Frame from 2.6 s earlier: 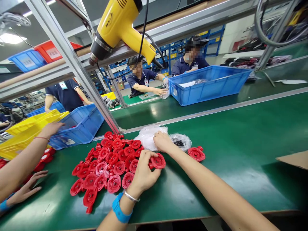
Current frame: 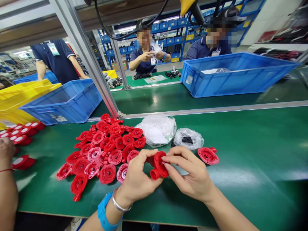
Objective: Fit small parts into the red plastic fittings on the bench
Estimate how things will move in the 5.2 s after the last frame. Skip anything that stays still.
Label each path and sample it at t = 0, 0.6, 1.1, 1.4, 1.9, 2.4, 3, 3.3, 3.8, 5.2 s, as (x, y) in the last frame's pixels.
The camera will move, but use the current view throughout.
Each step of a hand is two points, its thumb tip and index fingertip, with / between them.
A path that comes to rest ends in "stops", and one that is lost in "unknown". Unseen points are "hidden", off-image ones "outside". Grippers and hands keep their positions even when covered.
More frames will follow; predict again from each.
red plastic fitting: (160, 165) (161, 165) (163, 165) (165, 168) (163, 167) (163, 168) (166, 172) (167, 174) (165, 169) (161, 166)
left hand: (163, 172)/(158, 153) (164, 173)/(159, 155) (169, 177)/(159, 154) (171, 180)/(160, 156) (167, 177)/(160, 155) (166, 177)/(160, 157) (168, 180)/(165, 160) (169, 181)/(167, 162) (172, 184)/(160, 158) (169, 180)/(157, 157)
right hand: (169, 163)/(164, 161) (169, 163)/(164, 165) (189, 140)/(185, 143) (189, 136)/(186, 139) (171, 165)/(169, 167) (171, 165)/(169, 168) (170, 172)/(169, 172) (170, 175)/(171, 174) (174, 167)/(169, 165) (176, 171)/(166, 171)

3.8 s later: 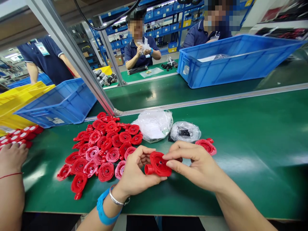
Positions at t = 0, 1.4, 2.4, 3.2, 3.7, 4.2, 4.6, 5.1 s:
red plastic fitting: (206, 147) (206, 147) (201, 157) (157, 168) (157, 167) (153, 165) (152, 161) (153, 162)
left hand: (167, 179)/(155, 154) (163, 175)/(152, 153) (151, 166)/(155, 152) (161, 157)/(159, 151) (164, 178)/(155, 144) (161, 187)/(149, 139) (163, 184)/(149, 141) (166, 183)/(151, 143)
right hand: (168, 163)/(162, 160) (169, 167)/(159, 167) (198, 160)/(191, 148) (157, 124)/(157, 125) (148, 127)/(150, 124) (160, 129)/(160, 131) (162, 150)/(164, 148) (158, 159)/(157, 162)

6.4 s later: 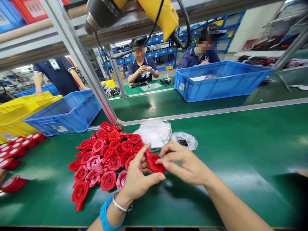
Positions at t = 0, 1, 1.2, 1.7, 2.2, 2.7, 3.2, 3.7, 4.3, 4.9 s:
red plastic fitting: (155, 163) (160, 168) (160, 169) (156, 166) (154, 167) (155, 169) (153, 164) (151, 163) stops
left hand: (165, 176)/(150, 145) (167, 185)/(153, 148) (168, 187)/(153, 148) (165, 183)/(148, 147) (165, 184)/(146, 149) (165, 183)/(152, 153) (163, 179)/(146, 146) (163, 178)/(146, 147) (161, 175)/(145, 145) (164, 177)/(148, 147)
right hand: (167, 157)/(163, 162) (187, 137)/(183, 137) (182, 137)/(179, 138) (159, 164)/(157, 166) (160, 165)/(158, 166) (159, 169)/(161, 170) (161, 162)/(159, 161) (161, 166)/(156, 171) (163, 164)/(153, 162) (160, 167)/(159, 174)

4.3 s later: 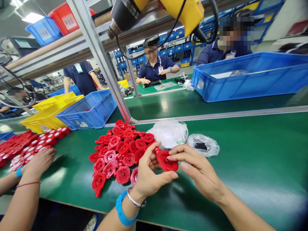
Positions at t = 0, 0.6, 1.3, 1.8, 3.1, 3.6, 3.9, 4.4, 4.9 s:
red plastic fitting: (167, 161) (166, 163) (79, 176) hidden hidden hidden hidden hidden hidden
pile of red plastic fittings: (120, 153) (120, 153) (120, 153) (122, 159) (110, 153) (157, 151) hidden hidden hidden
left hand: (178, 176)/(160, 144) (181, 179)/(163, 147) (85, 172)/(76, 170) (118, 193)/(96, 165) (118, 180)/(108, 162) unknown
right hand: (180, 164)/(169, 161) (176, 167)/(175, 175) (168, 165)/(166, 162) (145, 184)/(142, 160) (122, 183)/(128, 150) (211, 167)/(205, 150) unknown

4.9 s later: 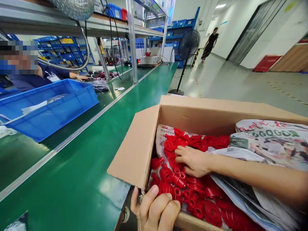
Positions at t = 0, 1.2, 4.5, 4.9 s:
handful of red plastic fittings: hidden (163, 167) outside outside
left hand: (185, 220)/(176, 203) (183, 218)/(173, 198) outside unknown
right hand: (186, 168)/(178, 165) (175, 202)/(163, 185) outside unknown

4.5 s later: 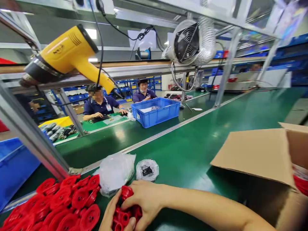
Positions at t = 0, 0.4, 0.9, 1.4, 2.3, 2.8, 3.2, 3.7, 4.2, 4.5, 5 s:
handful of red plastic fittings: (127, 210) (127, 216) (128, 215) (128, 214) (129, 218) (125, 218) outside (127, 225) (141, 211) (142, 197) (139, 211)
left hand: (128, 214)/(120, 192) (127, 218)/(121, 195) (122, 217)/(120, 203) (125, 222)/(123, 207) (125, 227)/(122, 215) (115, 226)/(111, 208) outside/(112, 208) outside/(118, 209) outside/(126, 222) outside/(115, 210) (119, 214)/(115, 206)
right hand: outside/(123, 212) outside/(120, 212) outside/(122, 211) outside/(123, 208) outside/(127, 211) outside/(122, 204) outside/(114, 214) outside/(117, 211) (148, 223)/(127, 211) (138, 196)/(131, 178) (129, 208)/(128, 207)

